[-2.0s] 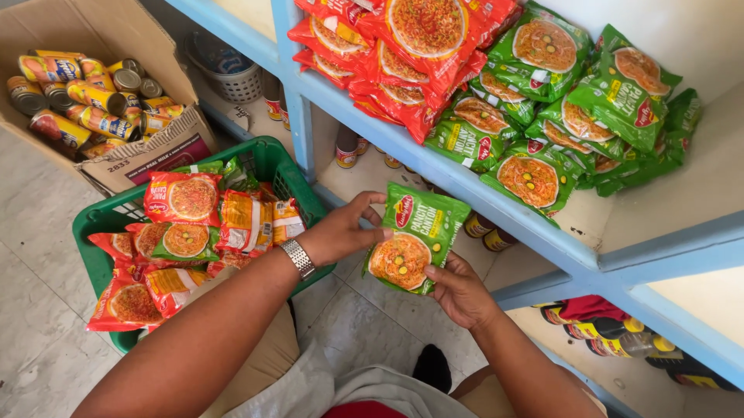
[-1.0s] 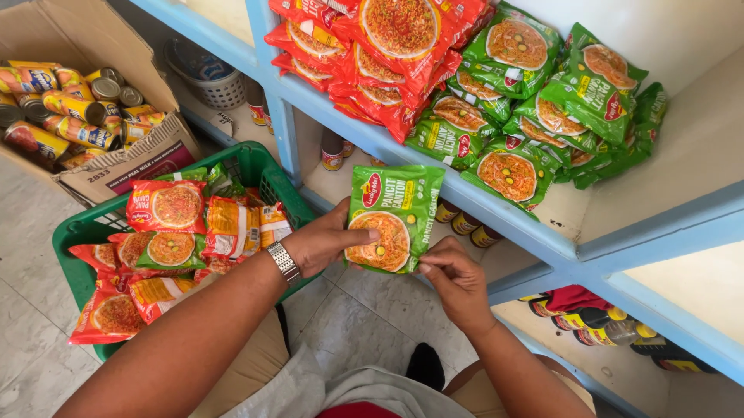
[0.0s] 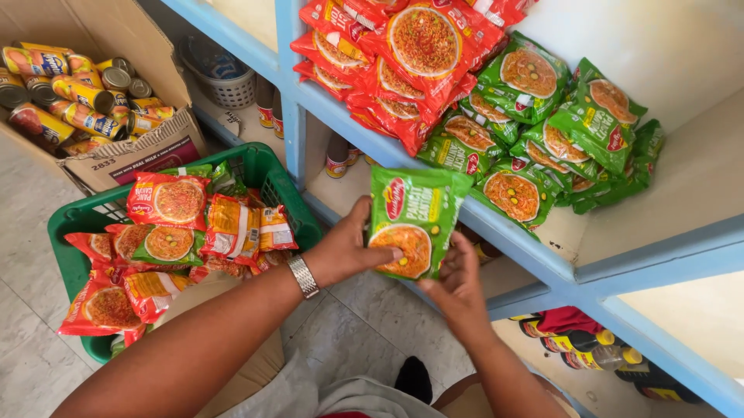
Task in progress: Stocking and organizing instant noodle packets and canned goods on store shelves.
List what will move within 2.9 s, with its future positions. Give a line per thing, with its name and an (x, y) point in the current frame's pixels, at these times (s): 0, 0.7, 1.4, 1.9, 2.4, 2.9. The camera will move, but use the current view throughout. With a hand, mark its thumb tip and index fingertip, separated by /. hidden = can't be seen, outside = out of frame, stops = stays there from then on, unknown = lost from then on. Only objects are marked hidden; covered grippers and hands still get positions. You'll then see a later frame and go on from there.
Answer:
green Pancit Canton noodle packet: (413, 223) (425, 233) (471, 233) (588, 85) (570, 59) (566, 57)
left hand: (399, 255)/(391, 208) (405, 257)/(404, 197) (435, 270)/(452, 207) (511, 117)/(552, 60) (529, 80)/(555, 34) (520, 99)/(550, 65)
right hand: (423, 282)/(452, 234) (405, 290)/(422, 258) (469, 277)/(486, 254) (562, 147)/(585, 111) (553, 93)/(573, 71) (547, 97)/(562, 54)

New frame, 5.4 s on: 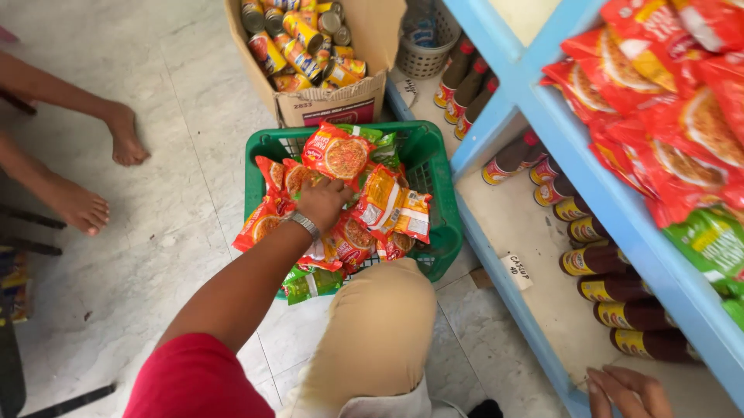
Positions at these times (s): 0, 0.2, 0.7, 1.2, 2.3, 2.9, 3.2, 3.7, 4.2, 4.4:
green Pancit Canton noodle packet: (319, 186) (362, 196) (549, 346) (574, 388) (544, 375) (537, 381) (556, 372) (594, 355) (625, 335) (649, 335)
left hand: (340, 204)/(348, 198) (364, 195)/(371, 187) (528, 392)/(540, 394) (553, 337)/(579, 313) (559, 346)/(562, 340) (559, 339)/(568, 330) (573, 338)/(584, 309) (573, 351)/(574, 324) (573, 334)/(588, 280) (578, 354)/(624, 306)
right hand: (598, 382)/(599, 372) (555, 367)/(555, 348) (581, 348)/(536, 325) (591, 405)/(602, 360) (569, 372)/(554, 371) (582, 361)/(563, 344) (627, 365)/(603, 350) (662, 382)/(656, 346) (630, 381)/(709, 359) (659, 383)/(716, 377)

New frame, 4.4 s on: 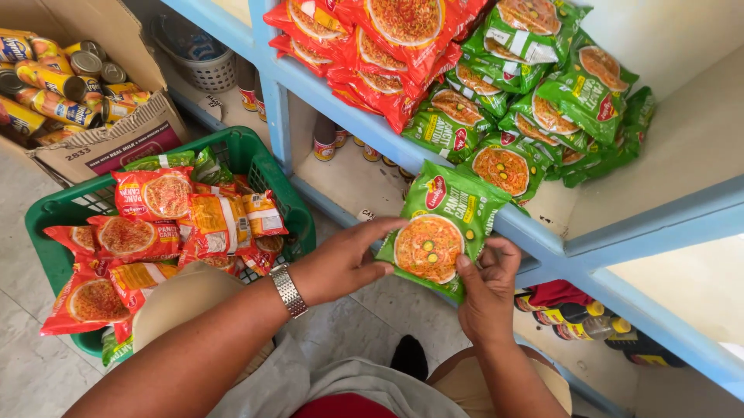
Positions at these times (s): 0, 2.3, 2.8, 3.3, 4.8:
green Pancit Canton noodle packet: (441, 230) (612, 106) (598, 85) (603, 79) hidden
right hand: (459, 262)/(489, 237) (621, 122)/(657, 89) (596, 130)/(629, 83) (598, 119)/(630, 80) (459, 271)/(458, 261)

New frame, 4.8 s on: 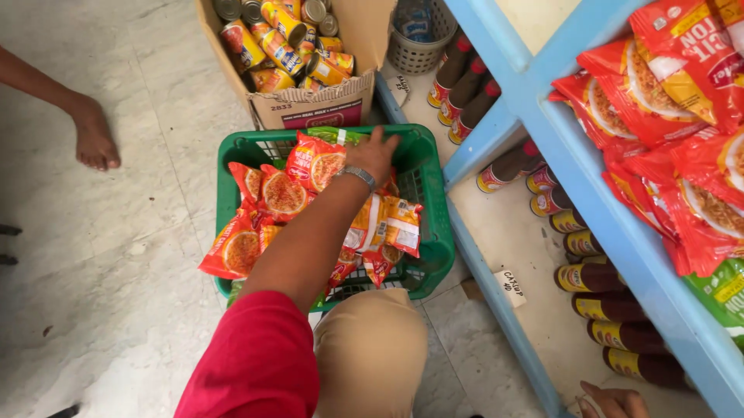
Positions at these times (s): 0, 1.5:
green Pancit Canton noodle packet: (374, 149) (551, 385)
left hand: (384, 162)/(398, 139) (543, 340)/(546, 336)
right hand: (578, 388)/(582, 377) (571, 385)/(538, 359)

